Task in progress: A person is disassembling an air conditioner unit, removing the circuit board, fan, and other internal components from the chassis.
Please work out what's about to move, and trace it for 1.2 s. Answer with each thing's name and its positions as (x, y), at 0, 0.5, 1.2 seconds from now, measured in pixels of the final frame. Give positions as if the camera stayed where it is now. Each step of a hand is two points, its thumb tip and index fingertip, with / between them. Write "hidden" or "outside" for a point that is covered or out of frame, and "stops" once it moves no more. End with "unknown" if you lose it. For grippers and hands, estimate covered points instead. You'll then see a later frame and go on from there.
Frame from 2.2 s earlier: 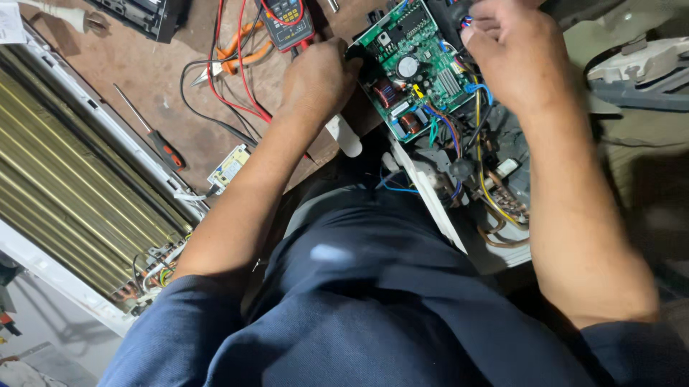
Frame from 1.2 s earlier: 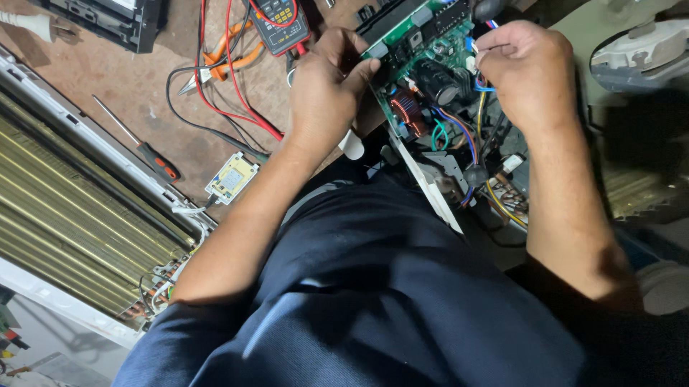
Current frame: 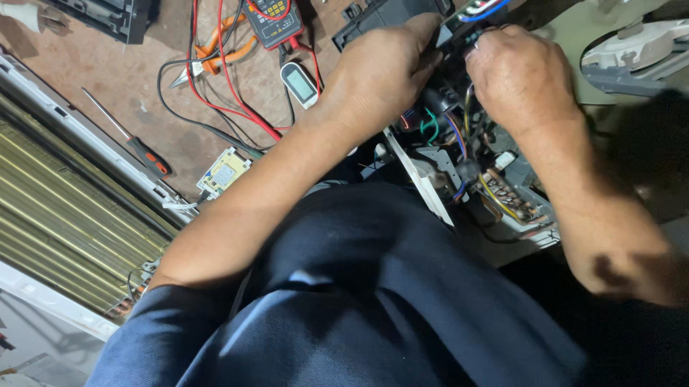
green circuit board with attached wires: (441, 65) (465, 77) (493, 77)
left hand: (439, 62)/(424, 54) (444, 88)/(453, 76) (455, 53)/(487, 46)
right hand: (475, 58)/(491, 67) (483, 89)/(492, 88) (479, 81)/(485, 84)

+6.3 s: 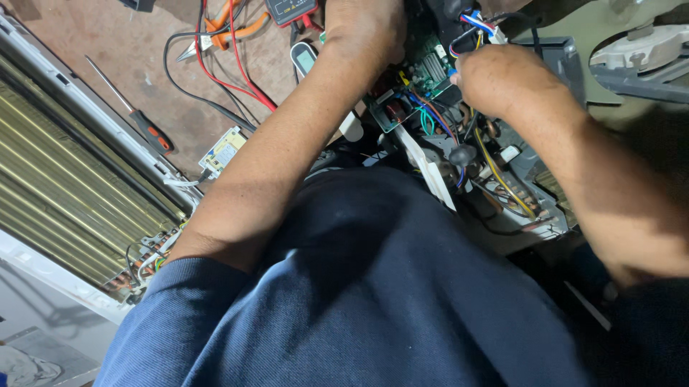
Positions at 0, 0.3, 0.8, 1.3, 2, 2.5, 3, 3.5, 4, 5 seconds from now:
green circuit board with attached wires: (415, 67) (387, 48) (390, 47) (389, 49) (388, 45) (391, 44) (399, 39) (397, 42) stops
left hand: (400, 36)/(398, 32) (449, 65)/(455, 62) (456, 71)/(449, 69) (447, 73)/(451, 69) (446, 92)/(454, 50) (442, 71)/(431, 70) (440, 76)/(436, 72) (436, 104)/(428, 89) (436, 108)/(427, 92) (443, 103)/(426, 103)
right hand: (457, 86)/(477, 86) (480, 88)/(480, 91) (476, 87)/(476, 91) (473, 85)/(474, 92) (464, 88)/(466, 104) (474, 90)/(457, 85) (454, 110)/(456, 95) (452, 116)/(452, 104) (450, 121)/(445, 108) (445, 125)/(440, 111)

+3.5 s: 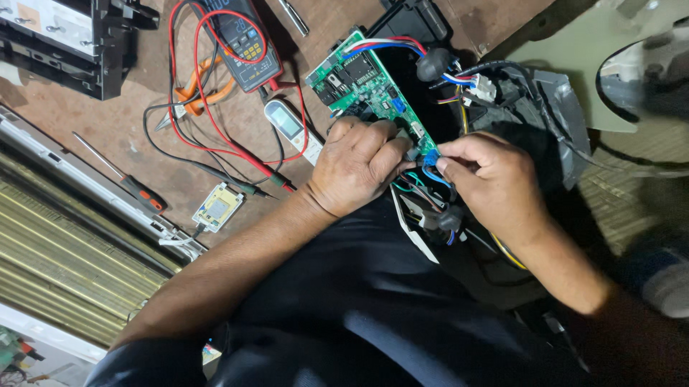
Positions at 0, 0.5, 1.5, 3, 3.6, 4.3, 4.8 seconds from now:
green circuit board with attached wires: (371, 101) (373, 104) (370, 104) (365, 111) stops
left hand: (416, 168)/(407, 150) (417, 169)/(407, 152) (420, 174)/(404, 169) (414, 177)/(408, 191) (414, 177)/(411, 193) (413, 179)/(406, 201) (413, 181)/(400, 203)
right hand: (440, 168)/(437, 156) (439, 171)/(434, 153) (434, 174)/(429, 157) (431, 179)/(413, 155) (427, 176)/(415, 173) (427, 175)/(415, 161) (429, 173)/(418, 169)

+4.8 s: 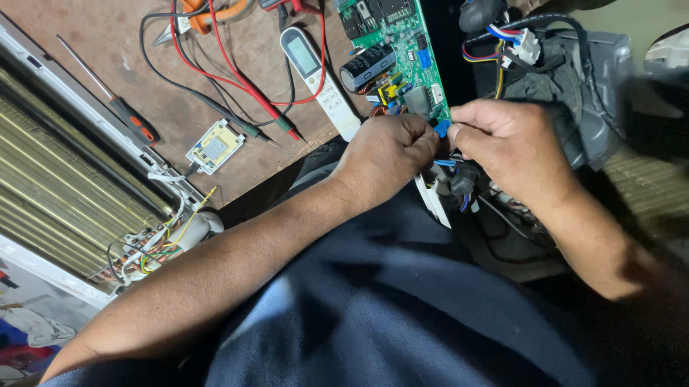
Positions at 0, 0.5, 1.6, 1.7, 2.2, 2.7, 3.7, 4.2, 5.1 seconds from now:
green circuit board with attached wires: (398, 60) (399, 60) (402, 63) (404, 63) (404, 62) (403, 60) (403, 56) (408, 53) (456, 42)
left hand: (437, 142)/(419, 164) (436, 143)/(422, 163) (435, 145)/(428, 162) (434, 145)/(427, 164) (436, 146)/(427, 164) (436, 145)/(427, 163) (436, 143)/(427, 161) (424, 134)/(424, 144) unknown
right hand: (456, 135)/(443, 131) (450, 142)/(449, 129) (457, 140)/(452, 128) (458, 138)/(452, 130) (455, 147)/(452, 133) (452, 146)/(454, 130) (456, 142)/(465, 114) (468, 132)/(472, 130) (505, 133)/(508, 126)

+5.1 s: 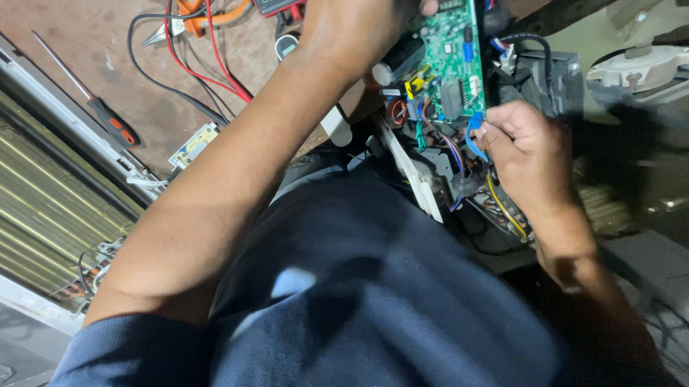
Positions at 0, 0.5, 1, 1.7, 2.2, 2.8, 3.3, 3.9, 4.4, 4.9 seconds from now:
green circuit board with attached wires: (437, 52) (460, 29) (469, 35) (470, 54) (473, 69) (489, 70) (502, 75) (502, 76) (499, 76) (513, 74)
right hand: (482, 133)/(485, 127) (503, 100)/(500, 96) (533, 102)/(531, 95) (518, 107)/(519, 97) (476, 114)/(465, 106) (492, 110)/(473, 115) (494, 106)/(474, 107) (489, 109)/(469, 116) (488, 109)/(470, 111) (517, 110)/(529, 105)

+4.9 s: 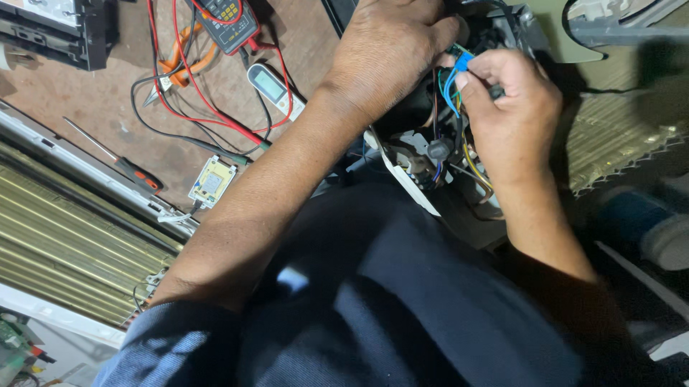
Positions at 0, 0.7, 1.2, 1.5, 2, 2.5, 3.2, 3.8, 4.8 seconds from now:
green circuit board with attached wires: (450, 49) (449, 48) (452, 49) (450, 50) (451, 49) (454, 49) (455, 49) (389, 39) (386, 42)
left hand: (473, 66)/(451, 32) (454, 62)/(438, 45) (453, 61)/(444, 40) (448, 61)/(444, 40) (450, 61)/(437, 49) (458, 59)/(443, 44) (456, 65)/(443, 44) (435, 67)/(457, 35) (258, 226)/(269, 212)
right hand: (467, 81)/(474, 73) (459, 81)/(445, 72) (460, 82)/(447, 83) (462, 85)/(438, 88) (462, 84)/(437, 94) (466, 87)/(448, 104) (466, 91)/(453, 111) (441, 115)/(440, 128) outside

